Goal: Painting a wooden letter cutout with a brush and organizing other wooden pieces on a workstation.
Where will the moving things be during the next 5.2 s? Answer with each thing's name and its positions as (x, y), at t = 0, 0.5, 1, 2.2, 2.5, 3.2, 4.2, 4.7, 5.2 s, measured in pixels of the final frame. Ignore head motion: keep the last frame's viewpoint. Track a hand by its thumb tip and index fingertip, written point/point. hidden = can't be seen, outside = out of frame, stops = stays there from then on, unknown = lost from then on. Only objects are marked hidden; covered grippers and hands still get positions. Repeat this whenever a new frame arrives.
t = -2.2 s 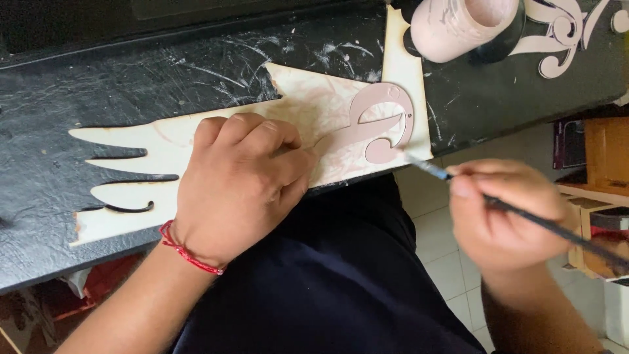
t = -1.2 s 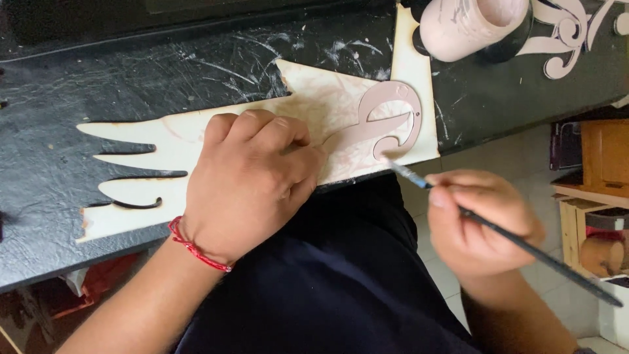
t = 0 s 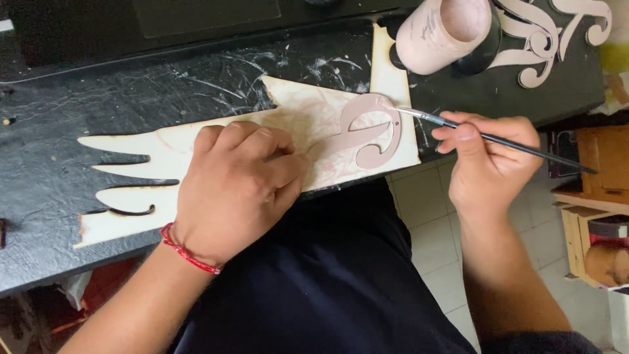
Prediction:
black-handled paintbrush: (491, 138) (486, 156) (503, 159) (516, 74) (513, 79) (492, 48) (431, 34) (431, 42) (457, 59)
right hand: (465, 125)/(474, 125) (462, 138)/(477, 140) (456, 139)/(471, 143) (454, 75)/(464, 83) (443, 98)/(458, 99) (428, 71)/(439, 72) (373, 66)/(374, 61) (367, 75)/(368, 79) (380, 86)/(373, 87)

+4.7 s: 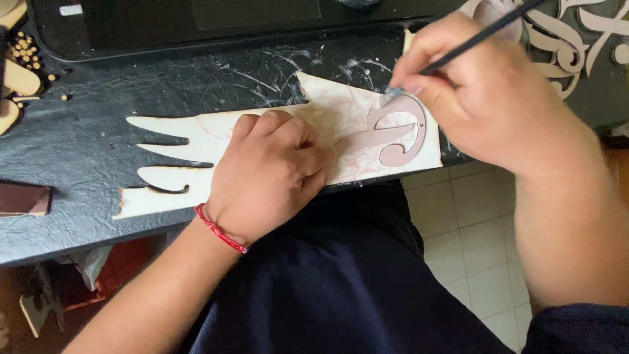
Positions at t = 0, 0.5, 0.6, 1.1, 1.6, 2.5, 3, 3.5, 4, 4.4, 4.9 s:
black-handled paintbrush: (469, 44) (493, 61) (511, 53) (534, 64) (493, 54) (525, 66) (519, 88) (512, 122) (502, 129) (489, 143) (499, 141)
right hand: (404, 73)/(405, 76) (415, 85)/(408, 84) (439, 68)/(444, 69) (465, 78)/(463, 79) (428, 78)/(434, 71) (455, 73)/(466, 81) (446, 86)/(452, 96) (448, 104)/(464, 110) (443, 113)/(453, 118) (424, 136)/(425, 143) (436, 133)/(441, 148)

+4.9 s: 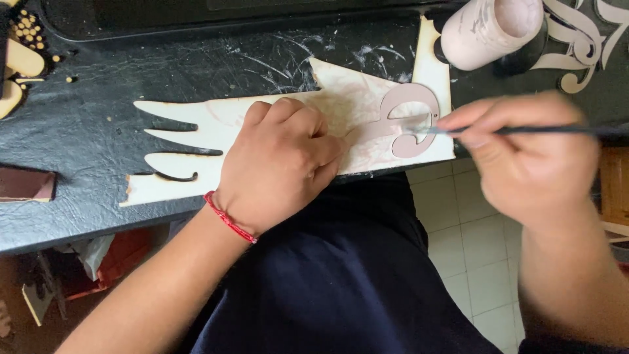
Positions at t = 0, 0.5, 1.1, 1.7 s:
black-handled paintbrush: (523, 130) (523, 109) (525, 114) (543, 113)
right hand: (456, 121)/(461, 137) (470, 108)/(492, 107) (471, 99)/(485, 118) (481, 98)/(496, 111)

